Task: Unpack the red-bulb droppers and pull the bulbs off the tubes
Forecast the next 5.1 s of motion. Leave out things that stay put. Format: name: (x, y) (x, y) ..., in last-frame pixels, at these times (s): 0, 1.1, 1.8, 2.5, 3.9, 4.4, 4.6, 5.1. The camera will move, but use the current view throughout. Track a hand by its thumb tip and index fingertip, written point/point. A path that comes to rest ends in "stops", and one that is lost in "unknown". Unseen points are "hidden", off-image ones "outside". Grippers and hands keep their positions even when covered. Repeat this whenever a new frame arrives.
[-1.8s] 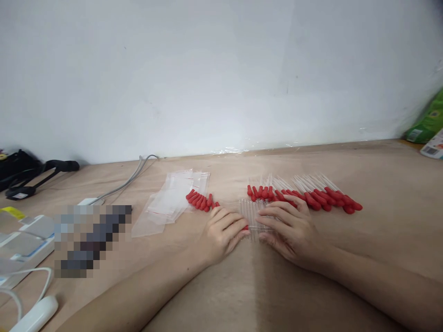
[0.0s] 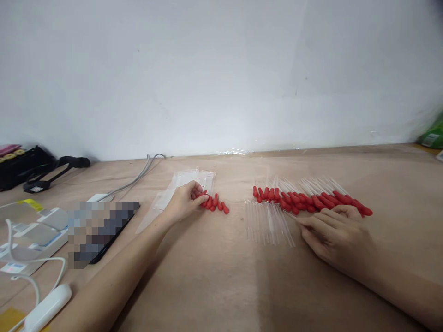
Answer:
red rubber dropper bulb: (255, 192) (256, 191) (252, 228) (260, 231) (195, 176) (200, 188) hidden hidden
clear glass dropper tube: (255, 182) (255, 180) (273, 230) (272, 234) (299, 212) (298, 216) (299, 218) hidden
left hand: (208, 196)/(203, 193) (257, 186)/(249, 196) (248, 232)/(245, 229) (264, 236)/(266, 228) (199, 179)/(199, 177) (207, 184)/(202, 188) (234, 190)/(229, 194) (287, 207)/(282, 197)
right hand: (306, 224)/(301, 225) (295, 230)/(287, 216) (279, 235)/(273, 220) (276, 236)/(266, 228) (310, 220)/(303, 214) (312, 223)/(309, 228) (311, 225)/(310, 231) (303, 219)/(305, 229)

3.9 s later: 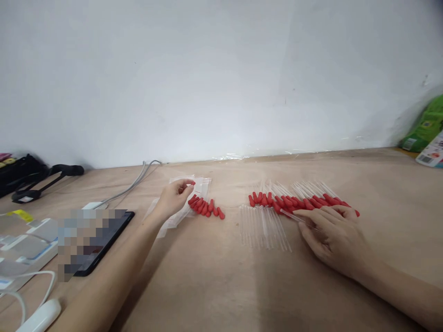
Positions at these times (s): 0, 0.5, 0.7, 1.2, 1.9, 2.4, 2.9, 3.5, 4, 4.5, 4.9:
red rubber dropper bulb: (191, 183) (195, 195) hidden hidden hidden hidden hidden hidden hidden hidden hidden
red rubber dropper bulb: hidden hidden hidden (272, 199) (265, 197) (245, 211) (251, 227) (255, 230) (257, 237) (259, 243) (200, 182)
clear glass dropper tube: hidden hidden hidden (272, 187) (269, 186) (260, 197) (270, 227) (265, 230) (269, 238) (271, 244) (280, 213)
left hand: (195, 185)/(195, 183) (203, 190)/(198, 194) (229, 196)/(225, 199) (281, 211)/(276, 201) (267, 195)/(269, 196) (241, 219)/(243, 214) (251, 235)/(256, 223) (260, 236)/(261, 229) (261, 242)/(261, 240) (261, 247)/(261, 246) (202, 186)/(206, 185)
right hand: (303, 223)/(296, 218) (304, 226)/(302, 231) (304, 228)/(303, 234) (296, 223)/(299, 232) (291, 224)/(284, 217) (289, 221)/(287, 199) (277, 226)/(271, 224) (272, 231)/(264, 228) (281, 242)/(266, 236) (291, 248)/(272, 241) (296, 221)/(285, 214)

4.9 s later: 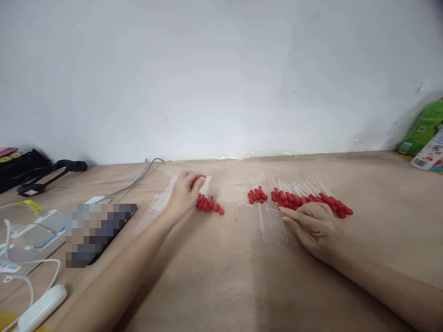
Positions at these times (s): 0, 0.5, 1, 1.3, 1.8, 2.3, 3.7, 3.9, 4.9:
red rubber dropper bulb: (201, 179) (193, 192) hidden hidden hidden hidden hidden hidden hidden
clear glass dropper tube: (277, 209) (283, 208) (277, 222) hidden hidden hidden hidden hidden hidden
red rubber dropper bulb: hidden hidden hidden (252, 191) (253, 189) (247, 220) (253, 236) (252, 238) (197, 187)
clear glass dropper tube: hidden hidden hidden hidden (265, 176) (268, 221) (265, 238) (265, 239) (271, 214)
left hand: (203, 182)/(207, 182) (196, 186)/(194, 188) (215, 189)/(213, 191) (262, 192)/(253, 194) (253, 192)/(247, 195) (245, 224)/(242, 218) (257, 239)/(256, 237) (254, 241)/(252, 237) (203, 184)/(203, 185)
right hand: (292, 218)/(282, 210) (292, 212)/(289, 212) (276, 225)/(274, 216) (276, 228)/(273, 214) (283, 214)/(283, 196) (278, 221)/(270, 214) (279, 240)/(271, 238) (282, 243)/(273, 241) (271, 214)/(268, 217)

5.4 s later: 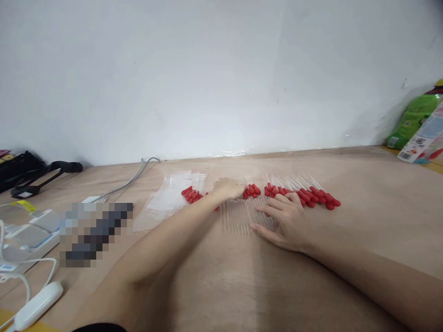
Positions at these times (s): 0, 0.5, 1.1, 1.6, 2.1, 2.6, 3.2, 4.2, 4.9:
red rubber dropper bulb: (244, 193) (231, 181) (239, 210) (242, 215) (243, 221) (242, 221) (186, 179) hidden hidden
clear glass dropper tube: hidden (238, 166) (256, 213) (254, 217) (253, 222) (254, 222) (267, 200) hidden hidden
red rubber dropper bulb: hidden hidden hidden hidden hidden hidden hidden (244, 189) (237, 202)
left hand: (245, 186)/(239, 195) (234, 182)/(232, 186) (240, 213)/(241, 210) (244, 218)/(246, 214) (245, 223)/(248, 221) (244, 222)/(246, 222) (190, 180)/(188, 176) (254, 196)/(247, 191) (232, 207)/(232, 204)
right hand: (255, 225)/(257, 212) (270, 208)/(268, 206) (262, 218)/(257, 209) (259, 222)/(253, 211) (262, 221)/(257, 221) (271, 220)/(261, 220) (276, 203)/(272, 203) (278, 199)/(278, 205) (268, 211)/(267, 188)

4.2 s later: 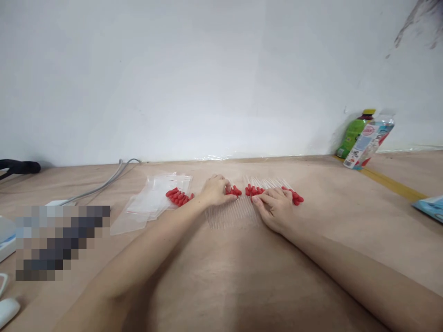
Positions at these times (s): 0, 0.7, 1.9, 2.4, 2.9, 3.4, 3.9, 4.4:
red rubber dropper bulb: (228, 190) (221, 202) (230, 217) (227, 221) (195, 202) (171, 188) hidden hidden
clear glass dropper tube: hidden (235, 189) (237, 218) (236, 222) (249, 192) (249, 202) hidden hidden
left hand: (236, 196)/(230, 192) (216, 206)/(217, 203) (231, 219)/(234, 219) (230, 223)/(232, 223) unknown
right hand: (256, 198)/(256, 203) (248, 208)/(247, 188) (241, 218)/(235, 219) (246, 224)/(237, 221) (257, 199)/(251, 191) (251, 202)/(248, 204) (240, 216)/(244, 209) (247, 205)/(246, 200)

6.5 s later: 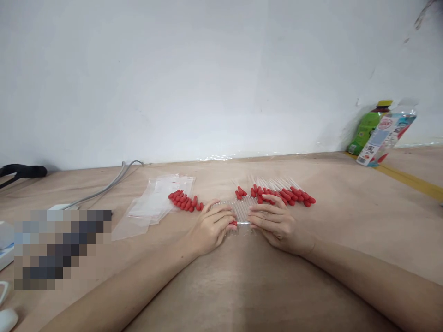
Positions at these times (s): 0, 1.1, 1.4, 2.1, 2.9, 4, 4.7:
red rubber dropper bulb: (234, 223) (189, 195) hidden hidden hidden hidden hidden
clear glass dropper tube: (244, 223) (257, 207) hidden hidden hidden hidden hidden
red rubber dropper bulb: (238, 195) (238, 195) (238, 195) (232, 190) (233, 219) (234, 227) (199, 192)
clear glass dropper tube: hidden hidden hidden (237, 181) (244, 220) (244, 228) (265, 200)
left hand: (236, 226)/(238, 223) (196, 194)/(194, 199) (219, 197)/(214, 198) (231, 192)/(227, 198) (236, 223)/(238, 218) (235, 229)/(238, 229) (199, 196)/(205, 193)
right hand: (255, 224)/(246, 223) (260, 209)/(256, 208) (252, 219)/(253, 209) (261, 203)/(261, 188) (250, 221)/(246, 218) (256, 230)/(246, 226) (273, 207)/(265, 200)

